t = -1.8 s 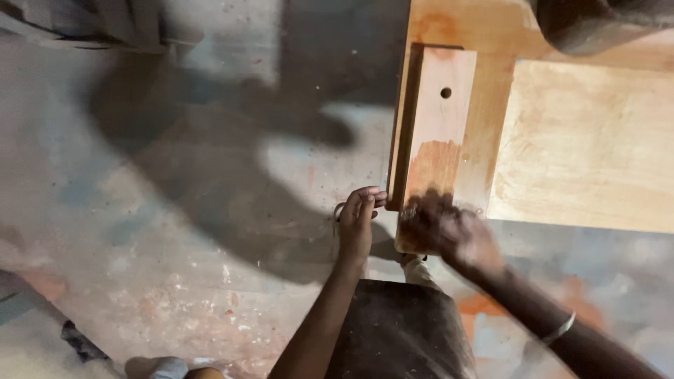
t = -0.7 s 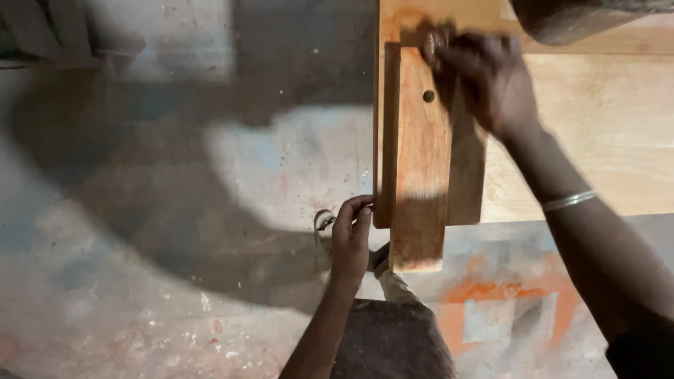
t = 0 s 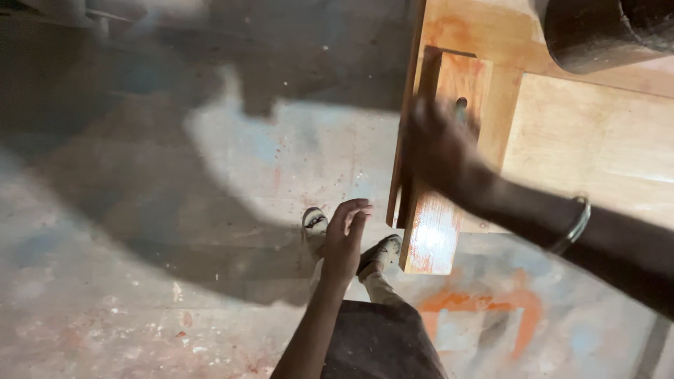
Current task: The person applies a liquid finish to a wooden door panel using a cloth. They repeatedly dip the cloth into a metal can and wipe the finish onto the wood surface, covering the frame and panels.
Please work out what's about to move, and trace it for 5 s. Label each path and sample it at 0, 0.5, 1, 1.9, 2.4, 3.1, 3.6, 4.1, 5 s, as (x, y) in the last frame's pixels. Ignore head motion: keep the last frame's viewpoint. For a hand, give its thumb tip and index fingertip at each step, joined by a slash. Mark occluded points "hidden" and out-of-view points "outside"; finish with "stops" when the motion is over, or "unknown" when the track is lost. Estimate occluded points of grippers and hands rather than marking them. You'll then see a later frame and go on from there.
brown cloth rag: (421, 114) (421, 41) (371, 202) (497, 130) (505, 59) outside outside outside outside
metal can of finish: (611, 32) (611, 32) (611, 32) (611, 32) (611, 32) (611, 32) outside outside outside
left hand: (362, 213)/(365, 204) (331, 212)/(335, 204) (327, 194)/(332, 185) (407, 167)/(401, 155) (445, 166)/(433, 151) (534, 133)/(525, 118) outside outside outside
right hand: (439, 154)/(426, 134) (422, 67)/(421, 43) (394, 217)/(381, 183) (510, 161)/(489, 137) (505, 87)/(505, 60) outside outside outside outside

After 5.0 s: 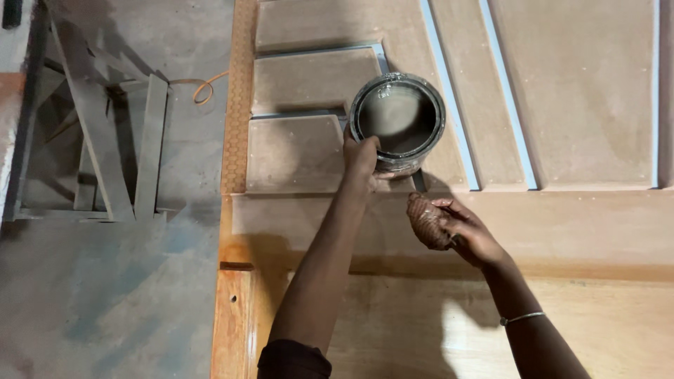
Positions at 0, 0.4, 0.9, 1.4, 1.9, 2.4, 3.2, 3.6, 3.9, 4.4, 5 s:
brown cloth rag: (430, 221) (399, 200) (389, 192) (345, 195) (362, 195) (246, 196) (358, 192) (234, 187) (324, 191) (338, 195) (420, 194)
metal can of finish: (396, 124) (404, 124) (391, 138) stops
left hand: (376, 147)/(360, 118) (347, 129)/(347, 132) (295, 228)/(303, 221) (297, 244)/(304, 235) (253, 253)/(253, 242) (233, 251)/(226, 240) (241, 246)/(227, 233) (245, 246)/(229, 234) (244, 247)/(229, 234) (291, 252)/(289, 239) (429, 259)/(424, 245)
right hand: (442, 223)/(432, 204) (398, 213)/(386, 194) (391, 203)/(392, 191) (340, 207)/(338, 197) (356, 206)/(351, 195) (252, 210)/(248, 195) (355, 200)/(350, 189) (247, 208)/(236, 190) (325, 201)/(319, 187) (345, 213)/(337, 198) (434, 211)/(424, 196)

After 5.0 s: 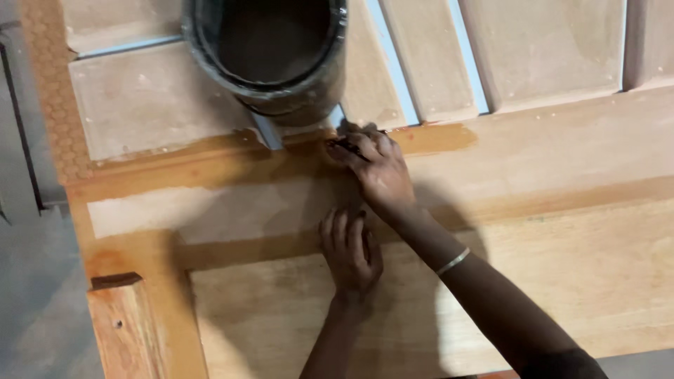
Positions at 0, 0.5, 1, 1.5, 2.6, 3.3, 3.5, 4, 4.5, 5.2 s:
brown cloth rag: (345, 145) (370, 134) (474, 112) (508, 118) (563, 115) (593, 96) outside (660, 93) outside outside
left hand: (366, 230)/(357, 213) (377, 227)/(363, 212) (382, 229)/(370, 214) (382, 231)/(373, 215) (517, 208)/(504, 192) (515, 210)/(498, 193) (518, 209)/(504, 193) (618, 201)/(606, 186) (662, 192)/(640, 170) outside/(654, 171)
right hand: (366, 165)/(351, 147) (378, 154)/(365, 131) (467, 127)/(463, 115) (485, 127)/(485, 119) (558, 121)/(555, 102) (589, 106)/(589, 86) (652, 109)/(651, 87) (654, 111)/(655, 88) outside outside

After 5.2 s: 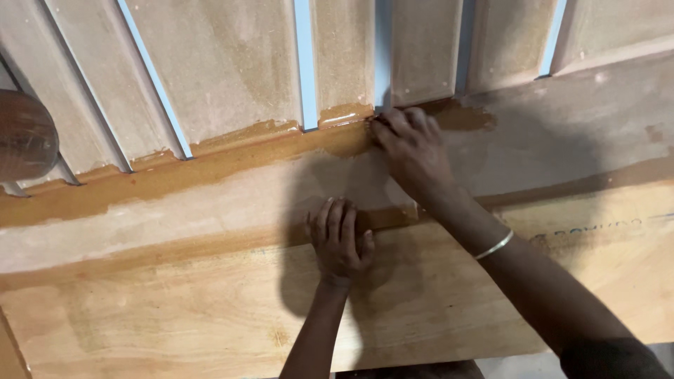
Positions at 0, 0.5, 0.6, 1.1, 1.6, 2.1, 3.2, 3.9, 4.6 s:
brown cloth rag: (383, 123) (414, 108) (384, 117) (502, 101) (564, 75) (584, 82) outside outside outside
left hand: (368, 227)/(354, 205) (376, 231)/(363, 208) (378, 232)/(365, 209) (372, 230)/(361, 209) (464, 195)/(456, 174) (498, 189)/(496, 167) (571, 145)/(566, 109) (564, 143)/(559, 106) (555, 143)/(560, 105)
right hand: (395, 140)/(387, 121) (419, 123)/(415, 99) (395, 130)/(380, 109) (496, 107)/(486, 94) (557, 100)/(552, 72) (602, 97)/(590, 76) outside outside outside

